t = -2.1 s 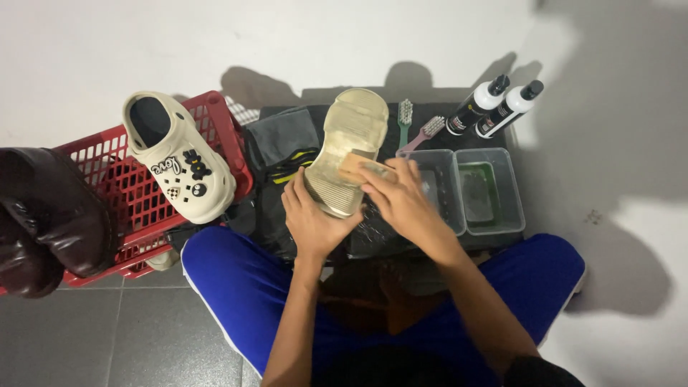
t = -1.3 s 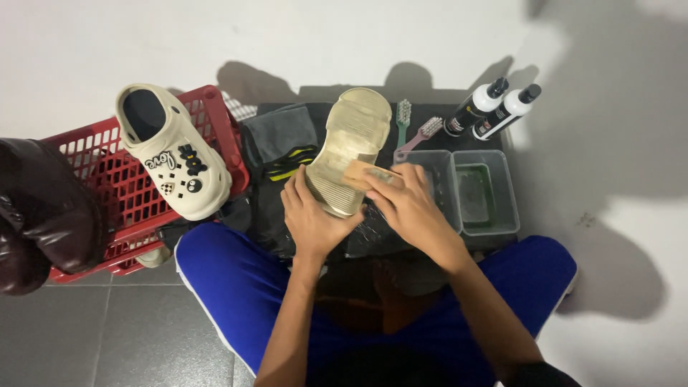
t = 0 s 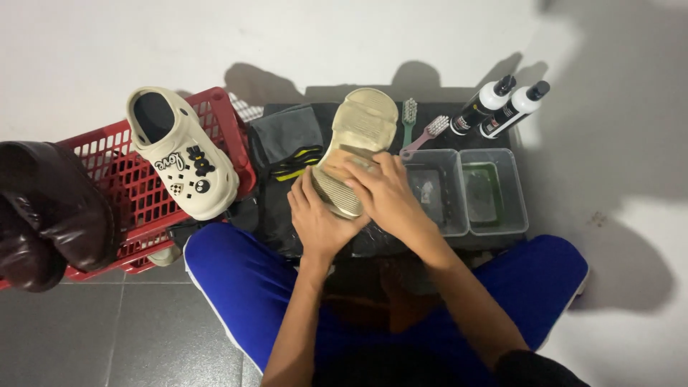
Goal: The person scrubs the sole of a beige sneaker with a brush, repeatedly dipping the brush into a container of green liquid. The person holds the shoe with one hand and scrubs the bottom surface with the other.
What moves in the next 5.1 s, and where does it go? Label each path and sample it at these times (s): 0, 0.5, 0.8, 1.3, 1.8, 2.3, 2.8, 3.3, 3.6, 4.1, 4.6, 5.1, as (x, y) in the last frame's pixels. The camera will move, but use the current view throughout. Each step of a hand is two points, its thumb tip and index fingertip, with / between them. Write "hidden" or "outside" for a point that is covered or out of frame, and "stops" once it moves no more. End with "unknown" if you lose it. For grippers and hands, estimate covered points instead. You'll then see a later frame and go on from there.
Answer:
wooden scrub brush: (350, 164) (364, 170) (350, 160) (341, 161) (349, 160) (363, 169) (381, 165) (376, 163) (357, 147) (372, 153) (389, 162) (387, 158)
right hand: (351, 184)/(343, 162) (364, 189)/(356, 167) (347, 182)/(342, 158) (338, 178)/(334, 155) (344, 177)/(344, 154) (355, 188)/(353, 164) (380, 187)/(371, 169) (375, 183)/(365, 166) (356, 169)/(346, 152) (369, 174)/(360, 157) (384, 182)/(378, 165) (382, 178)/(376, 160)

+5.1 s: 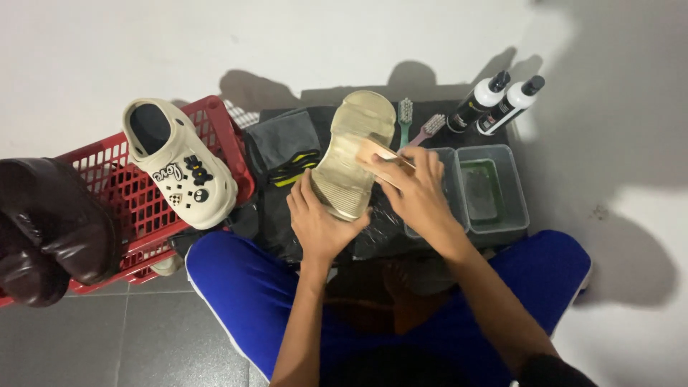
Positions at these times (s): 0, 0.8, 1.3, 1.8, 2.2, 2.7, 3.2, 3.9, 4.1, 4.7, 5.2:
wooden scrub brush: (382, 159) (376, 157) (377, 172) (366, 170) (352, 165) (353, 170) (368, 159) (368, 133) (389, 105) (376, 143) (374, 154)
right hand: (378, 179)/(371, 161) (372, 177)/(368, 163) (371, 193)/(369, 176) (360, 190)/(358, 174) (349, 180)/(344, 163) (347, 187)/(343, 169) (366, 179)/(363, 158) (363, 157)/(361, 140) (382, 129)/(383, 111) (373, 163)/(372, 145) (370, 176)/(369, 165)

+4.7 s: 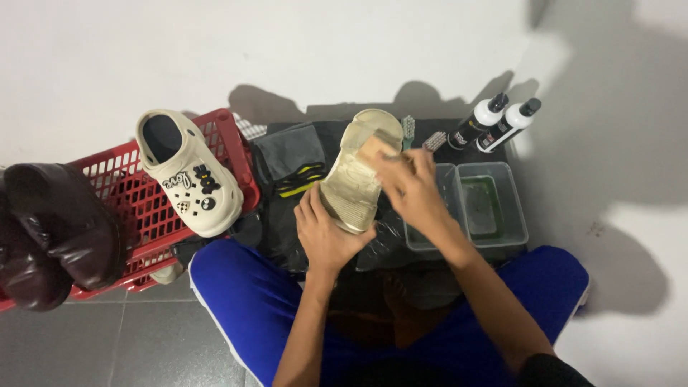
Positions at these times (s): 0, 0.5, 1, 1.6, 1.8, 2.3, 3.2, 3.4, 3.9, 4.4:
wooden scrub brush: (382, 157) (379, 167) (380, 176) (357, 169) (353, 180) (354, 176) (378, 193) (385, 185) (402, 176) (387, 189)
right hand: (378, 176)/(378, 159) (375, 188)/(374, 178) (373, 195)/(370, 179) (357, 190)/(353, 176) (348, 198)/(344, 181) (350, 195)/(348, 178) (375, 209)/(371, 192) (380, 202)/(378, 185) (395, 193)/(394, 179) (381, 208)/(378, 190)

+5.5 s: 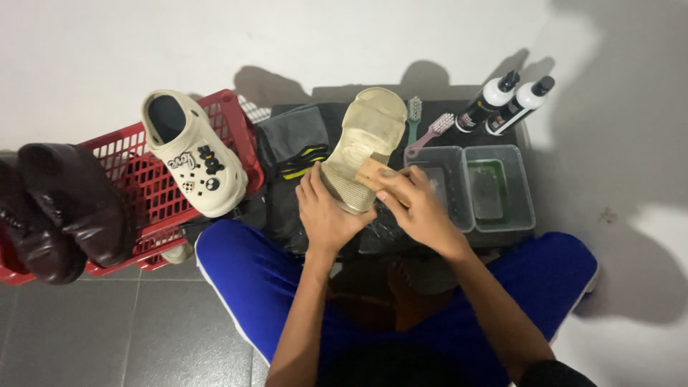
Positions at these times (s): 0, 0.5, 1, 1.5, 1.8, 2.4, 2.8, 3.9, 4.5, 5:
wooden scrub brush: (381, 176) (372, 172) (366, 173) (373, 172) (369, 168) (365, 166) (356, 162) (365, 169) (372, 172) (362, 143)
right hand: (380, 196)/(375, 178) (374, 189)/(365, 174) (367, 192)/(359, 176) (373, 190)/(368, 174) (368, 188)/(362, 174) (365, 183)/(362, 168) (355, 180)/(350, 163) (355, 186)/(356, 168) (364, 189)/(365, 170) (360, 162)/(357, 151)

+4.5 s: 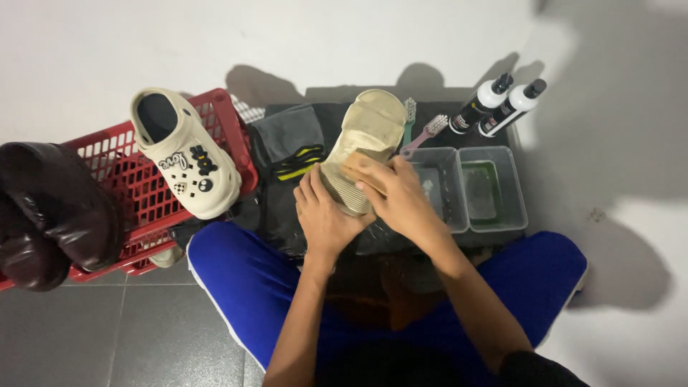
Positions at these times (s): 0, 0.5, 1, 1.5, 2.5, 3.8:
wooden scrub brush: (368, 171) (358, 143) (357, 173) (368, 164) (381, 136) (368, 129)
right hand: (360, 188)/(361, 169) (355, 161)/(353, 150) (358, 189)/(351, 175) (369, 184)/(362, 170) (379, 159)/(376, 147) (361, 155)/(363, 136)

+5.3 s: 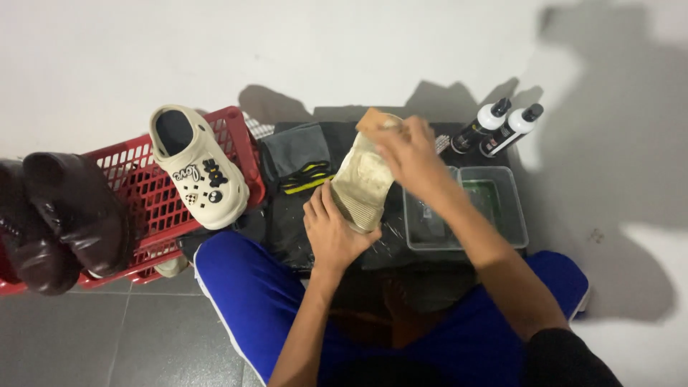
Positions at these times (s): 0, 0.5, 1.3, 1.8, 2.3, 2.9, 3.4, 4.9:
wooden scrub brush: (381, 126) (382, 116) (371, 160) (359, 183) (412, 129) (409, 130) (419, 123) (393, 154)
right hand: (375, 146)/(377, 139) (382, 132)/(380, 123) (368, 180)/(368, 172) (361, 202)/(355, 190) (408, 150)/(407, 133) (408, 148)/(406, 135) (418, 143)/(417, 129) (393, 173)/(391, 158)

